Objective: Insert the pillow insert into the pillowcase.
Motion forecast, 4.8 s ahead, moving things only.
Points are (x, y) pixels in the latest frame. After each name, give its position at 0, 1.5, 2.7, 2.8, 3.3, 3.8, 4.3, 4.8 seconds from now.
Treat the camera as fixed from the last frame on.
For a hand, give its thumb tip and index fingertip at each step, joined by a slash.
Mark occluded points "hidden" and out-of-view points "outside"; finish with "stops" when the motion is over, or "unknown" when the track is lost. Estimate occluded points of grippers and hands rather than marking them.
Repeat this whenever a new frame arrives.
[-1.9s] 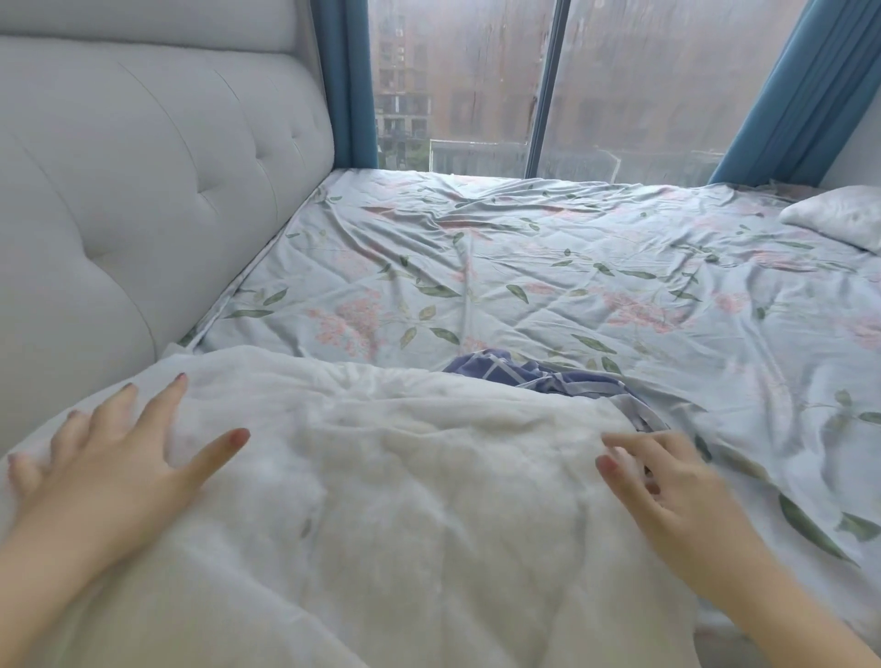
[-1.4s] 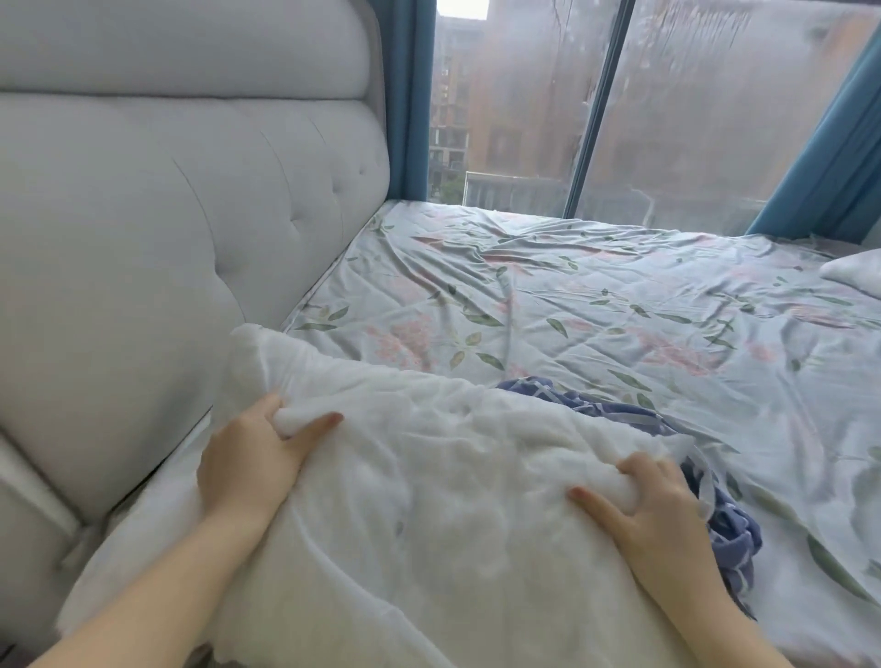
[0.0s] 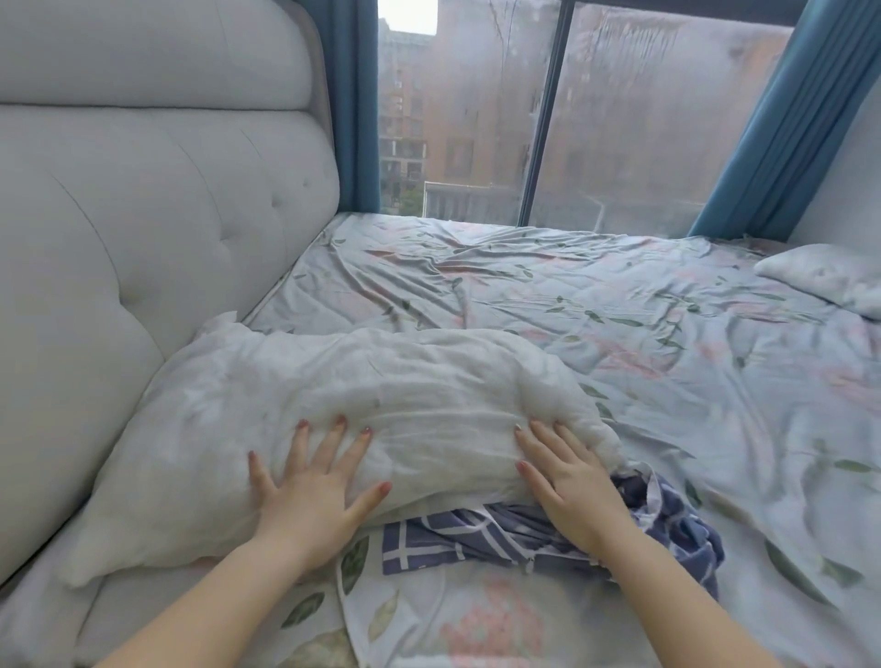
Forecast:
white pillow insert: (351, 427) (362, 447) stops
blue checked pillowcase: (606, 530) outside (685, 462) (682, 463) (696, 458) stops
left hand: (387, 477)/(367, 420) (492, 520)/(545, 558) (435, 467)/(431, 487) (440, 465)/(435, 486) (414, 465)/(412, 484) outside unknown
right hand: (523, 458)/(517, 420) outside/(550, 559) (668, 464)/(749, 423) (665, 464)/(746, 420) (511, 481)/(514, 464) (9, 600)/(43, 540) unknown

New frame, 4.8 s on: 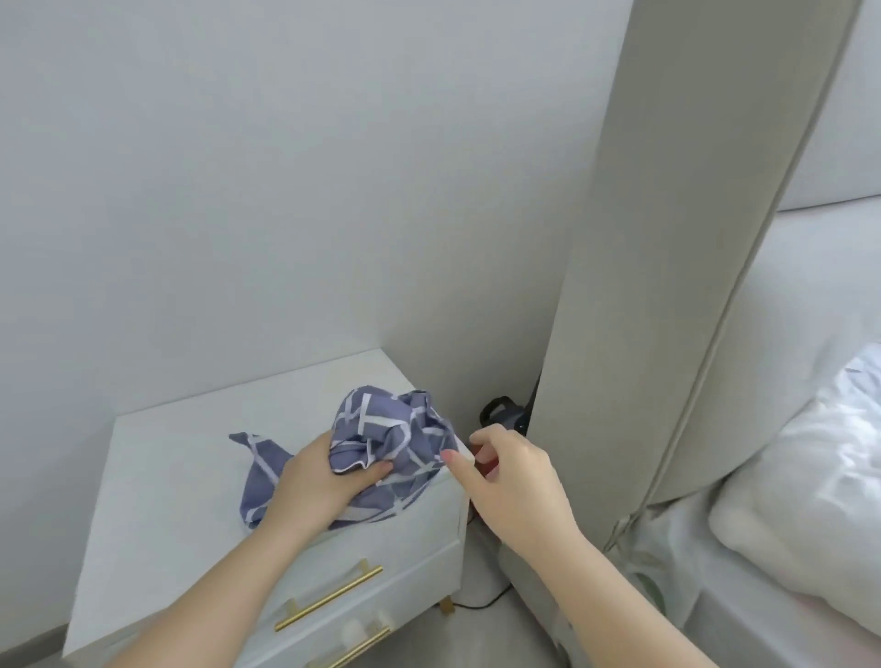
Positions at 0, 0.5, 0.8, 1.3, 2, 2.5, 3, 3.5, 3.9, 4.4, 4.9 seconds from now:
blue checked pillowcase: (365, 457) outside outside outside outside outside outside outside outside outside outside
left hand: (391, 460)/(374, 440) outside outside outside outside outside outside outside outside outside outside
right hand: (445, 448)/(465, 438) outside outside outside outside outside outside outside outside outside outside

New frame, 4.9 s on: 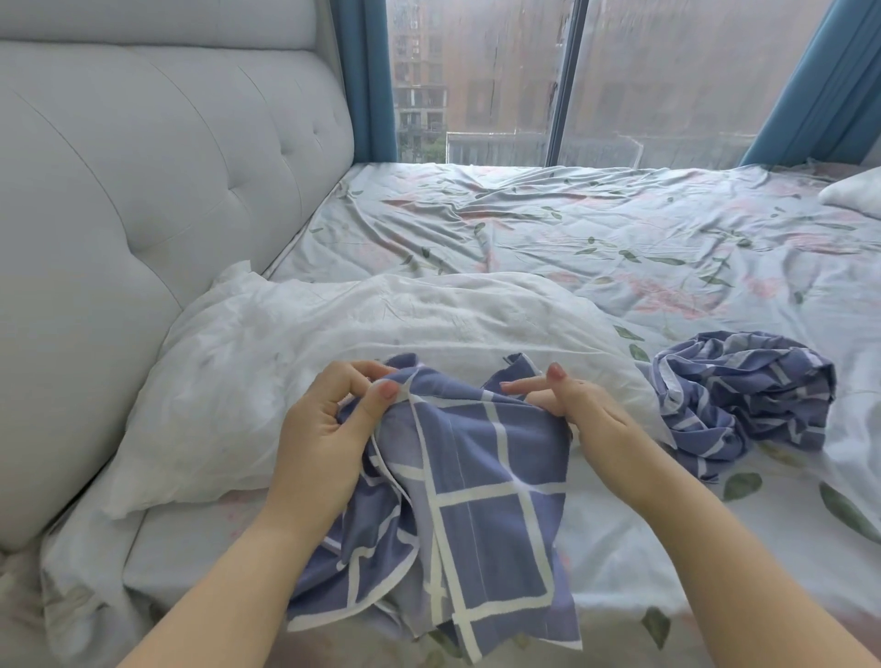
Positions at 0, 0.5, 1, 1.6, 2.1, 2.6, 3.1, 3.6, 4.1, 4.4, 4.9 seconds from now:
blue checked pillowcase: (739, 395) (739, 395) (739, 395) (739, 395) (739, 395) (746, 393) (725, 393) (662, 268) (664, 279) stops
blue checked pillowcase: (447, 510) (441, 505) (450, 524) (435, 507) (444, 518) (430, 463) (482, 435) (475, 419) (449, 464) (446, 453) (442, 430)
left hand: (393, 383)/(387, 416) (369, 373)/(336, 373) (471, 471)/(466, 400) (405, 398)/(384, 400) (461, 427)/(439, 449) (412, 390)/(404, 403) (472, 352)/(457, 376) (450, 342)/(450, 358) (434, 362)/(417, 383) (379, 344)/(337, 382) (360, 381)/(346, 339)
right hand: (542, 367)/(497, 425) (561, 355)/(514, 370) (458, 467)/(483, 475) (491, 441)/(490, 359) (504, 375)/(461, 382) (677, 398)/(723, 360) (662, 384)/(689, 382) (622, 246)/(615, 256) (520, 410)/(504, 420) (608, 343)/(576, 347) (630, 334)/(568, 363)

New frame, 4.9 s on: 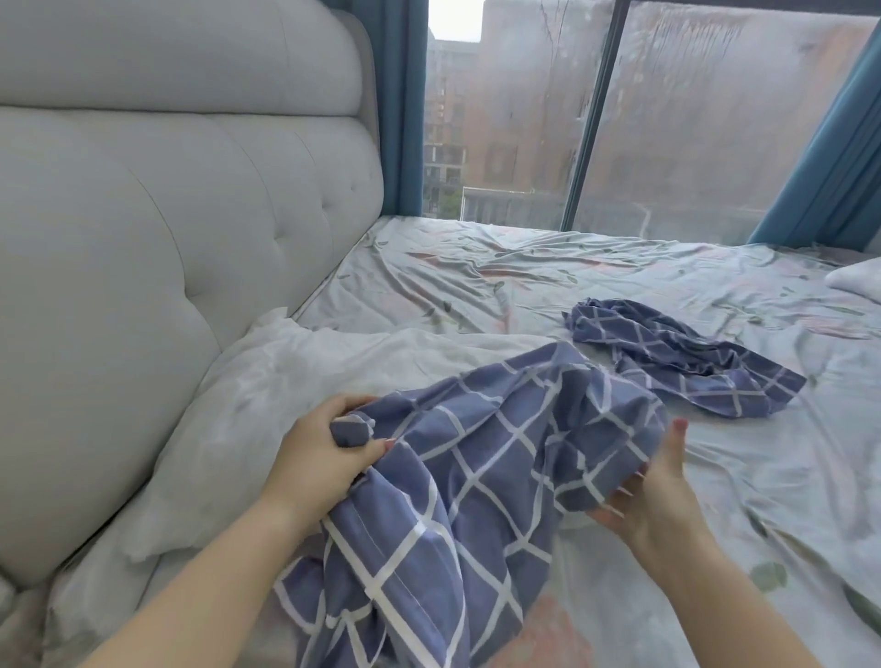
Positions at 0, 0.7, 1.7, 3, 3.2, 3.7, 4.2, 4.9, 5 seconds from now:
blue checked pillowcase: (468, 496) (514, 479) (529, 482) (517, 512) (518, 514) stops
left hand: (391, 439)/(381, 397) (416, 412)/(393, 378) (433, 414)/(471, 432) (451, 477)/(453, 461) (452, 492)/(453, 468) (458, 474)/(468, 450) (462, 492)/(469, 464) (451, 460)/(443, 462) (460, 486)/(427, 481)
right hand: (656, 414)/(593, 436) (646, 395)/(631, 415) (427, 537)/(459, 445) (529, 452)/(511, 459) (533, 448)/(512, 462) (496, 483)/(495, 430) (522, 451)/(512, 479) (530, 478)/(531, 468) (536, 477)/(539, 479)

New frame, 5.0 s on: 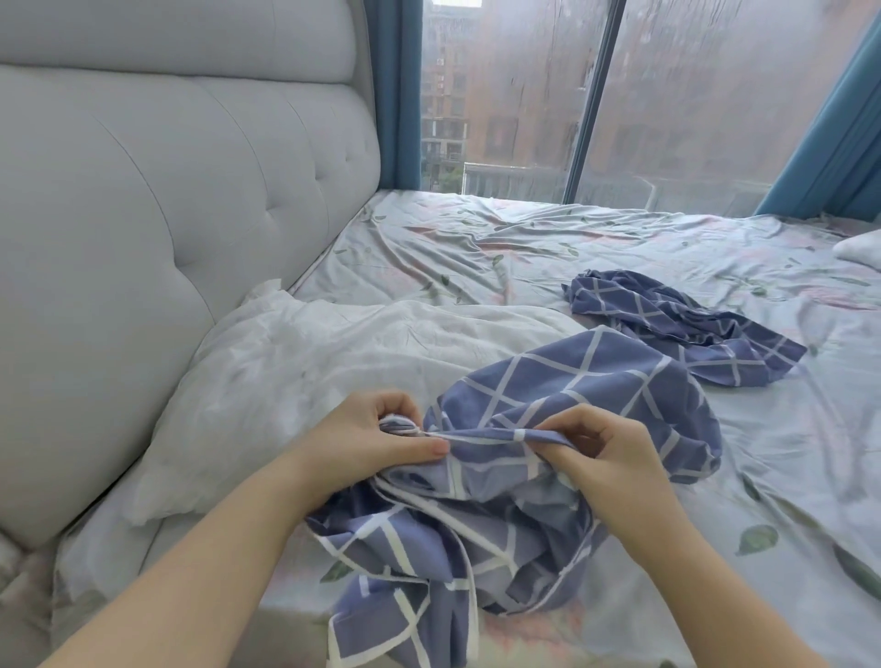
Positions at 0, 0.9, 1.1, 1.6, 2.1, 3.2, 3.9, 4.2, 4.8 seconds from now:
white pillow insert: (351, 379) (351, 379) (351, 379) (359, 396) (352, 454) (287, 573) (388, 545) (410, 544) hidden
blue checked pillowcase: (516, 475) (533, 499) (521, 490) (525, 487) (597, 518) (840, 483) (676, 513) (726, 498) outside
left hand: (453, 448)/(420, 445) (475, 402)/(479, 407) (391, 364)/(375, 341) (364, 353)/(336, 399) (310, 371)/(260, 420) outside/(91, 444) (526, 445)/(452, 405) (484, 432)/(437, 455) unknown
right hand: (529, 440)/(532, 441) (543, 430)/(537, 442) (591, 406)/(561, 419) (613, 388)/(557, 401) (782, 356)/(691, 340) (820, 93)/(786, 164) (672, 342)/(646, 366) (767, 289)/(715, 318) outside

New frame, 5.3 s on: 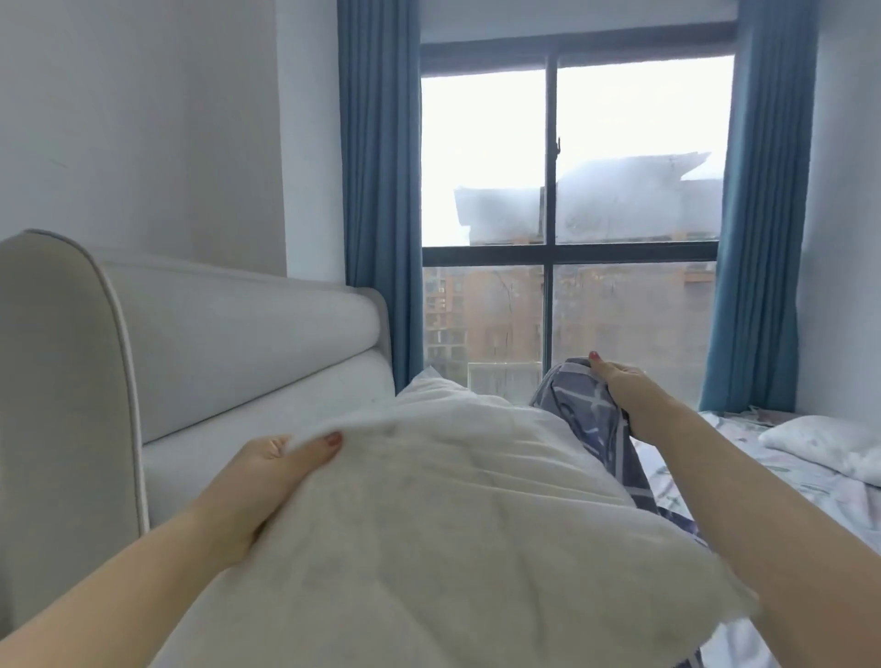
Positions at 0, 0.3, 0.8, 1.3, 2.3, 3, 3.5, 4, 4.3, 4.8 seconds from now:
white pillow insert: (440, 551) (478, 525) (545, 519) (468, 645) (488, 635) (496, 635) (494, 646) stops
blue checked pillowcase: (599, 427) (625, 397) (570, 307) (558, 586) (523, 569) (535, 582) (547, 592) (543, 595) (547, 605) (544, 608)
left hand: (348, 441)/(345, 480) (411, 414)/(424, 445) (399, 393)/(419, 422) outside (460, 567)/(477, 568) (462, 560)/(465, 615) (442, 596)/(449, 602) (431, 567)/(447, 614) (431, 582)/(430, 636) (438, 596)/(439, 623)
right hand: (595, 354)/(571, 367) (607, 326)/(584, 340) (568, 244)/(549, 264) (459, 529)/(468, 565) (518, 511)/(516, 544) (498, 534)/(480, 553) (490, 548)/(486, 568) (482, 556)/(478, 591) (489, 580)/(492, 604) (489, 604)/(500, 623)

